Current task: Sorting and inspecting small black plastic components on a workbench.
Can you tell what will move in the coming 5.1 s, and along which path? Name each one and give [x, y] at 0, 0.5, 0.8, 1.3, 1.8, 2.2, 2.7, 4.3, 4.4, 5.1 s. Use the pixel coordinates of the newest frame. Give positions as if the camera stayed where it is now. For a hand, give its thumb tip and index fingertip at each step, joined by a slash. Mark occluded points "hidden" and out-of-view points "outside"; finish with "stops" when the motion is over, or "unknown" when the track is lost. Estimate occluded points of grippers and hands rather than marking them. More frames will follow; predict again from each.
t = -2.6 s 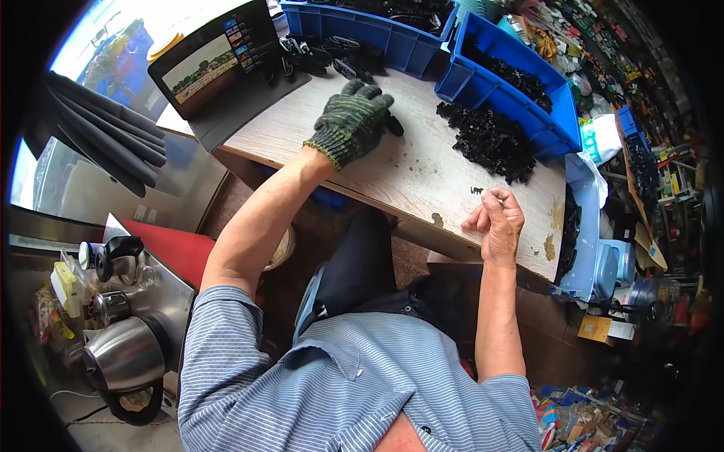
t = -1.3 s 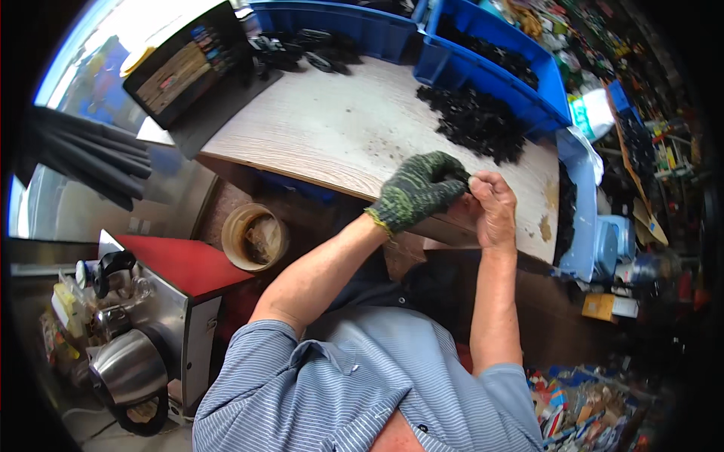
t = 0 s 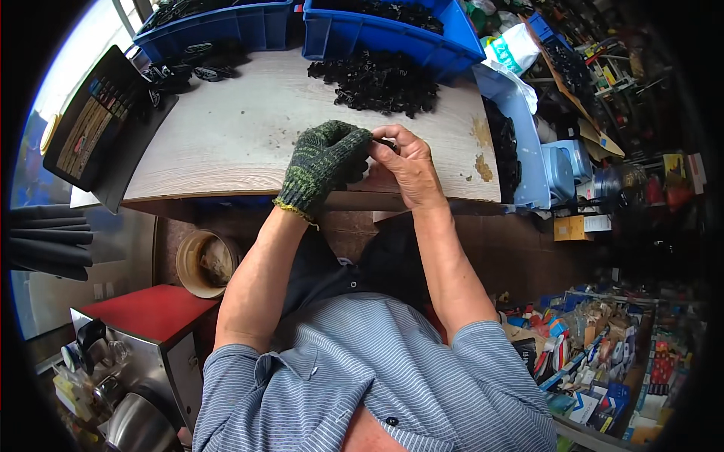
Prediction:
black oblong plastic housing: [378, 142] [383, 144] [369, 144] [370, 147] [455, 100] hidden hidden hidden hidden hidden
small black plastic clip: hidden hidden hidden hidden hidden [411, 114] [404, 108] [362, 131] stops
left hand: [364, 131]/[365, 139] [361, 133]/[364, 141] [361, 134]/[361, 140] [361, 140]/[358, 134] [351, 137]/[348, 123] [361, 142]/[360, 128] [363, 147]/[363, 131] [222, 85]/[214, 69] [201, 85]/[194, 71] [243, 88]/[241, 71]
right hand: [372, 144]/[372, 134] [375, 145]/[374, 137] [375, 141]/[373, 136] [372, 140]/[382, 162] [469, 108]/[449, 116] [419, 107]/[423, 109] [404, 109]/[410, 107] [377, 131]/[377, 136] stops

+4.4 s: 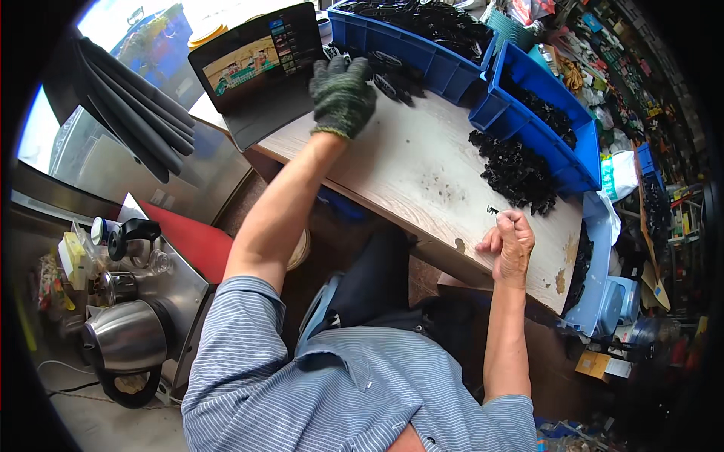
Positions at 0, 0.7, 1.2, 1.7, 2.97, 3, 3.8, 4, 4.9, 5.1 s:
black oblong plastic housing: hidden [415, 122] [422, 122] [430, 138] [490, 219] [491, 220] [485, 213] [485, 218] hidden hidden
left hand: [379, 93]/[379, 76] [413, 118]/[417, 102] [411, 116]/[422, 102] [419, 150]/[435, 139] [483, 224]/[487, 216] [483, 224]/[487, 215] [484, 203]/[480, 203] [485, 209]/[482, 209] [424, 114]/[434, 108] [426, 118]/[427, 113]
right hand: [503, 216]/[500, 219] [503, 216]/[500, 220] [504, 216]/[501, 219] [505, 215]/[502, 218] [501, 220]/[501, 216] [501, 221]/[501, 216] [496, 208]/[494, 216] [494, 212]/[496, 236] [577, 233]/[569, 239] [557, 216]/[555, 221]

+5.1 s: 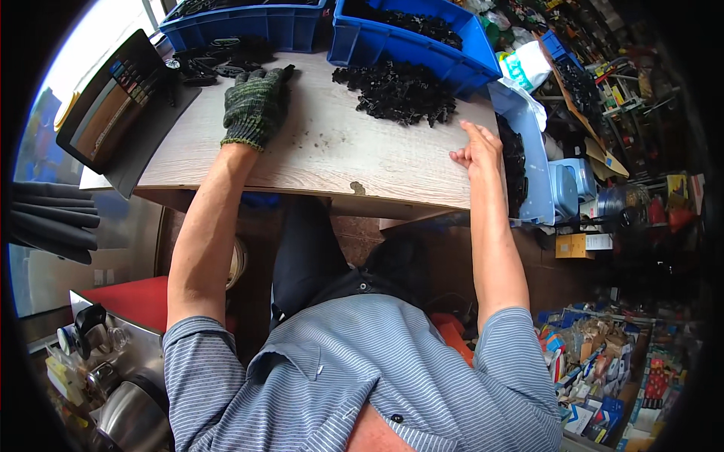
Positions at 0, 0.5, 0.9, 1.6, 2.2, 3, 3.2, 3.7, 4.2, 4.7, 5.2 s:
black oblong plastic housing: [286, 72] [300, 83] [300, 83] [294, 86] [297, 84] [390, 143] [393, 145] [391, 144] [448, 133] hidden hidden
small black plastic clip: hidden [444, 119] [452, 121] [419, 137] [401, 136] [399, 138] hidden hidden hidden hidden hidden
left hand: [282, 81]/[283, 76] [293, 86]/[281, 88] [295, 83]/[281, 79] [412, 135]/[413, 145] [298, 82]/[284, 74] [392, 149]/[388, 139] [393, 138]/[388, 143] [385, 137]/[380, 137] [241, 80]/[239, 63] [252, 101]/[251, 94] [259, 103]/[260, 88]
right hand: [465, 119]/[465, 125] [447, 115]/[449, 118] [455, 119]/[453, 123] [420, 140]/[420, 143] [417, 136]/[414, 138] [406, 137]/[407, 136] [405, 137]/[405, 135] [396, 135]/[404, 157] [472, 134]/[466, 161] [476, 128]/[475, 135] [446, 116]/[450, 120]

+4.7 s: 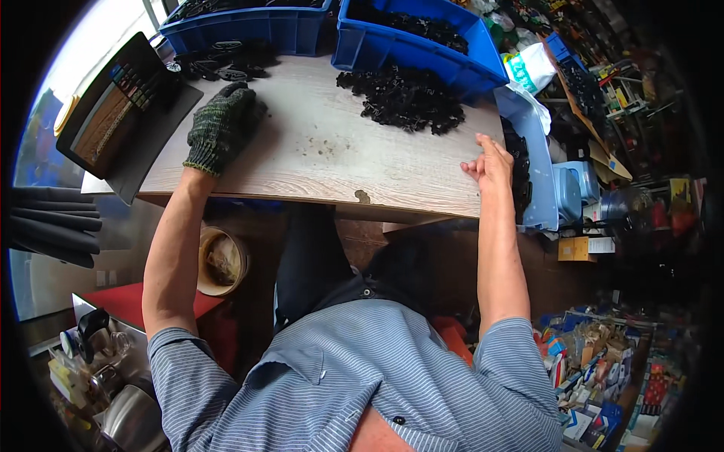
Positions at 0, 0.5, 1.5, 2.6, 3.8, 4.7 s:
black oblong plastic housing: [256, 111] [263, 101] [255, 111] [271, 103] [380, 154] [383, 155]
small black plastic clip: hidden [449, 120] [404, 155] [396, 148] [390, 150] hidden
left hand: [251, 107]/[250, 100] [258, 108]/[259, 93] [400, 142]/[399, 147] [271, 114]/[269, 105] [370, 163]/[368, 145] [375, 149]/[370, 155]
right hand: [479, 131]/[477, 138] [448, 119]/[452, 123] [406, 157]/[408, 157] [407, 149]/[407, 149] [397, 151]/[396, 150] [390, 145]/[394, 161]

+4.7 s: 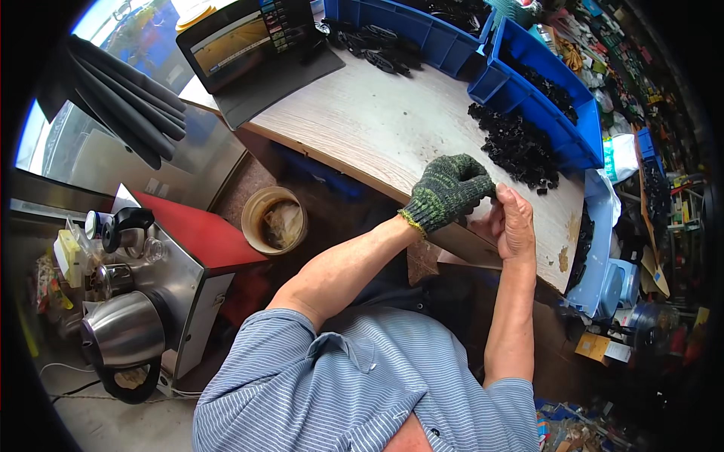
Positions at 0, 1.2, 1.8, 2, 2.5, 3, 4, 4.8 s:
black oblong plastic housing: hidden [373, 77] [430, 125] [430, 125] [430, 125] [430, 125] [499, 193] [502, 193]
small black plastic clip: hidden [540, 191] [541, 194] [533, 197] [516, 195] [512, 196] [507, 192] hidden
left hand: [490, 184]/[482, 187] [364, 83]/[375, 77] [455, 169]/[461, 153] [496, 197]/[496, 183] [519, 203]/[514, 189] [510, 185]/[511, 188] [488, 196]/[492, 182] [499, 185]/[492, 189]
right hand: [502, 185]/[498, 200] [559, 202]/[557, 209] [545, 191]/[544, 195] [537, 199]/[536, 204] [519, 201]/[516, 204] [509, 203]/[513, 195] [516, 197]/[516, 192] [513, 188]/[506, 191]

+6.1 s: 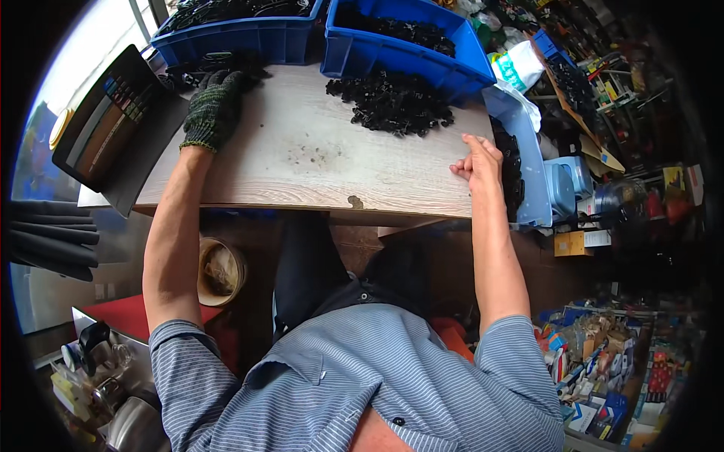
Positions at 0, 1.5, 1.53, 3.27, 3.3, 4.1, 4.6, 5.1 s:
black oblong plastic housing: hidden [292, 103] [286, 106] [388, 161] [388, 161] [384, 160] [411, 151] hidden
small black plastic clip: hidden [446, 135] [445, 136] [397, 155] [397, 154] hidden hidden hidden
left hand: [237, 89]/[250, 76] [294, 124]/[296, 110] [303, 134]/[307, 120] [386, 168]/[385, 157] [387, 168]/[386, 157] [377, 151]/[373, 154] [339, 116]/[328, 106] [292, 84]/[291, 84]
right hand: [466, 132]/[467, 138] [449, 134]/[452, 136] [448, 136]/[451, 139] [404, 157]/[405, 151] [403, 157]/[404, 151] [391, 152]/[399, 170] [435, 146]/[432, 167] [448, 136]/[451, 135]

